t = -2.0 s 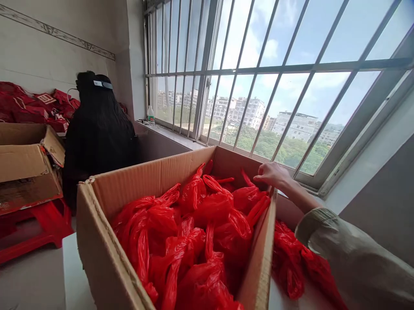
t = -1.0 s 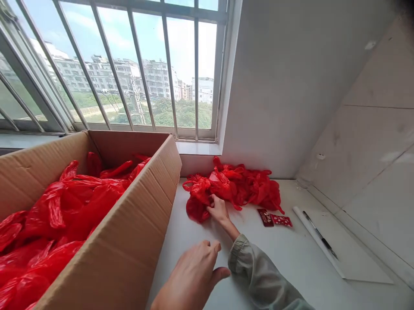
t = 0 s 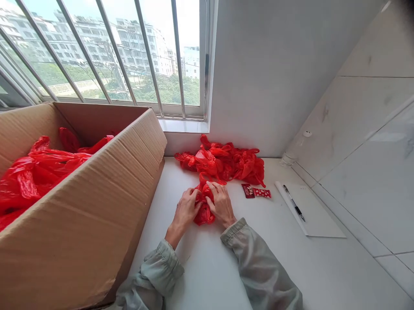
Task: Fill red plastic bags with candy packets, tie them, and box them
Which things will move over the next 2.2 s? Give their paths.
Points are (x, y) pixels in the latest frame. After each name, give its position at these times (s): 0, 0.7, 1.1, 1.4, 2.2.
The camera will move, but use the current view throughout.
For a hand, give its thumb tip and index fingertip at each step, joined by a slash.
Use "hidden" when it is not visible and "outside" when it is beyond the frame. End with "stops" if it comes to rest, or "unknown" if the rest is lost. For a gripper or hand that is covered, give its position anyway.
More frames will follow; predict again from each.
left hand: (200, 202)/(204, 196) (201, 202)/(203, 196) (188, 194)/(189, 196) (186, 197)/(186, 193) (178, 194)/(180, 192)
right hand: (209, 198)/(207, 185) (211, 200)/(205, 188) (224, 192)/(221, 190) (222, 191)/(222, 186) (230, 189)/(229, 185)

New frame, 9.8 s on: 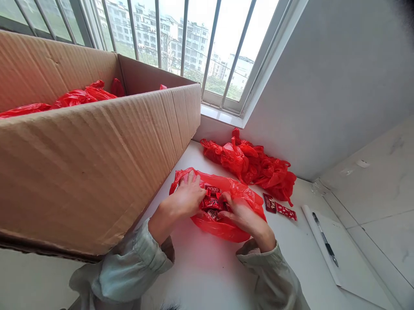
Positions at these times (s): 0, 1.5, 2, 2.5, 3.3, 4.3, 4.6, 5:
red candy packet with large black character: hidden (232, 185) (233, 185) (237, 181) (241, 186) (224, 184) (229, 175) (225, 180)
left hand: (199, 208)/(201, 202) (237, 177)/(220, 191) (233, 180)/(223, 194) (237, 188)/(228, 195) (241, 182)/(235, 190) (231, 167)/(217, 181) (228, 168)/(222, 172) (225, 167)/(221, 172)
right hand: (221, 213)/(214, 202) (242, 176)/(240, 190) unknown

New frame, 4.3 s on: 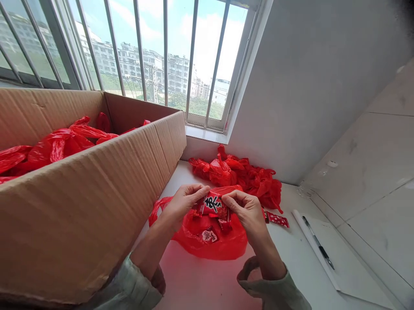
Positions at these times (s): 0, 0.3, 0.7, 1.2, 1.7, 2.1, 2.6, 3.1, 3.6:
red candy packet with large black character: (213, 204) (216, 195) (213, 200) (216, 198) (215, 201) (218, 205) (223, 202) (228, 210) (228, 208)
left hand: (216, 187)/(206, 201) (214, 188)/(211, 192) (211, 187)/(209, 193) (223, 197)/(219, 194) (221, 210)/(217, 200) (228, 218)/(225, 210) (225, 205)/(222, 206) (228, 212)/(222, 216) (228, 216)/(224, 218)
right hand: (223, 196)/(222, 204) (225, 195)/(224, 197) (208, 216)/(206, 208) (209, 214)/(208, 201) (219, 200)/(225, 208) (225, 196)/(225, 202) (228, 193)/(229, 200) stops

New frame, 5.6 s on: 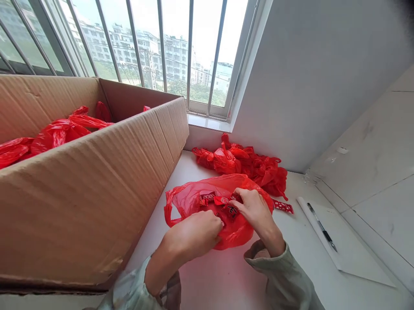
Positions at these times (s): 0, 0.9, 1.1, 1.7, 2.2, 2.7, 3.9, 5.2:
red plastic bag of candy: (217, 210) (222, 216) (220, 215) (219, 219) (219, 219) (219, 219) (222, 214) (218, 220)
dark red candy packet with white heart label: (221, 223) (221, 222) (220, 221) (228, 198) (229, 196) (230, 192) (229, 209) (231, 213)
dark red candy packet with white heart label: hidden hidden hidden hidden (218, 224) (218, 224) (209, 200) (232, 195)
left hand: (211, 235)/(210, 244) (210, 228)/(219, 230) (209, 228)/(219, 230) (231, 198)/(226, 195) (232, 195)/(228, 192) (229, 199)/(228, 190) (218, 217)/(220, 222) (233, 202)/(226, 198)
right hand: (231, 200)/(236, 205) (240, 220)/(236, 210) unknown

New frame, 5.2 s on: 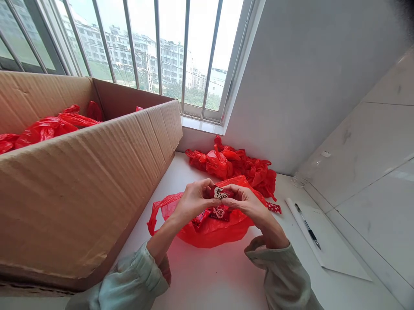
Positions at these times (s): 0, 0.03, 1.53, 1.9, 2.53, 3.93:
small red candy packet with round label: hidden hidden hidden (208, 201) (213, 199) (217, 192)
left hand: (222, 202)/(216, 198) (222, 201)/(215, 198) (199, 208)/(204, 210) (198, 211)/(203, 208) (206, 206)/(209, 208) (221, 190)/(217, 194)

